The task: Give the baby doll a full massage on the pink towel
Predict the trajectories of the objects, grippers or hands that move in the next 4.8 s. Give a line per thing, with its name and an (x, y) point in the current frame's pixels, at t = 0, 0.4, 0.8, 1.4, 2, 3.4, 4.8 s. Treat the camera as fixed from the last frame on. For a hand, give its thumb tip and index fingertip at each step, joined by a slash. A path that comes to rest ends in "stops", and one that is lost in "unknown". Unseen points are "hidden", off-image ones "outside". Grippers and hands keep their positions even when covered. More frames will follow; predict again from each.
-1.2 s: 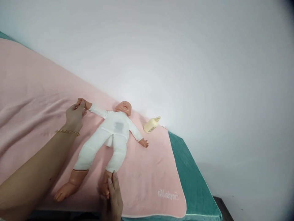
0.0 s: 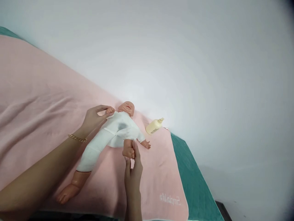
left hand: (113, 114)/(112, 110) (88, 103)/(88, 104) (86, 103)/(86, 105) (105, 109)/(106, 105) (117, 121)/(118, 119) (94, 103)/(92, 102) (95, 102)/(95, 101)
right hand: (129, 157)/(135, 142) (117, 187)/(120, 171) (109, 196)/(112, 181) (122, 170)/(126, 156) (126, 146)/(132, 133) (113, 191)/(115, 177) (120, 178)/(125, 163)

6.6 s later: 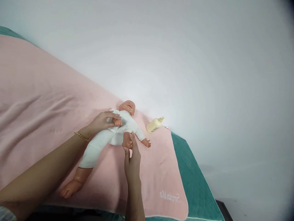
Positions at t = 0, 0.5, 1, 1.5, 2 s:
left hand: (119, 123)/(121, 119) (102, 103)/(99, 101) unknown
right hand: (127, 147)/(132, 134) (117, 177)/(118, 162) (105, 189)/(106, 179) (121, 159)/(124, 147) (124, 147)/(129, 134)

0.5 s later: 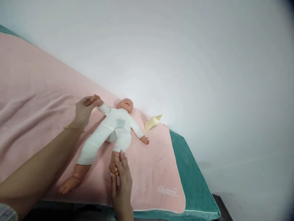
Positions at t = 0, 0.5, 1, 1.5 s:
right hand: (115, 172)/(117, 158) (104, 184)/(105, 175) (120, 155)/(122, 143) (122, 143)/(127, 131)

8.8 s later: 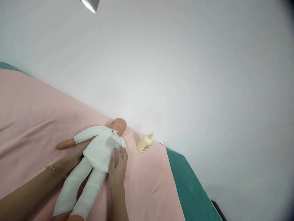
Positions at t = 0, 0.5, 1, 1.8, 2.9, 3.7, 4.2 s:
right hand: (115, 154)/(114, 148) (124, 160)/(124, 153) (122, 160)/(121, 155) (114, 160)/(107, 163) (83, 185)/(104, 157) (114, 150)/(107, 156) (118, 145)/(112, 151)

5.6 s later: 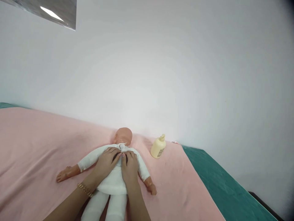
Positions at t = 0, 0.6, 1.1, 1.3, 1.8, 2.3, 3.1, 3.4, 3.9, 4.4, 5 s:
left hand: (120, 153)/(122, 154) (119, 154)/(122, 152) (119, 153)/(122, 151) (118, 152)/(120, 149) (110, 170)/(104, 183) (113, 181)/(109, 191) (114, 167)/(113, 178) (114, 163)/(113, 174) (116, 160)/(114, 170) (116, 152)/(120, 154) (118, 156)/(121, 151)
right hand: (125, 155)/(120, 155) (123, 154)/(119, 152) (122, 154)/(121, 148) (122, 155)/(122, 148) (120, 176)/(115, 184) (118, 184)/(111, 190) (119, 171)/(115, 180) (121, 168)/(116, 174) (123, 163)/(118, 169) (130, 150)/(124, 154) (125, 151)/(121, 154)

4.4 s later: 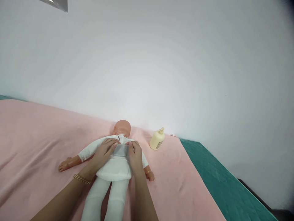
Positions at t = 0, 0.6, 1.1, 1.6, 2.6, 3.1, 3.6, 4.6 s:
left hand: (117, 143)/(121, 145) (120, 147)/(122, 143) (120, 148)/(121, 144) (120, 149)/(121, 143) (116, 167)/(110, 178) (115, 157)/(112, 168) unknown
right hand: (131, 142)/(125, 145) (126, 143)/(122, 145) (125, 143)/(121, 146) (123, 143)/(120, 143) (124, 172)/(122, 181) (123, 165)/(116, 172) (123, 160)/(116, 166) (129, 145)/(124, 150)

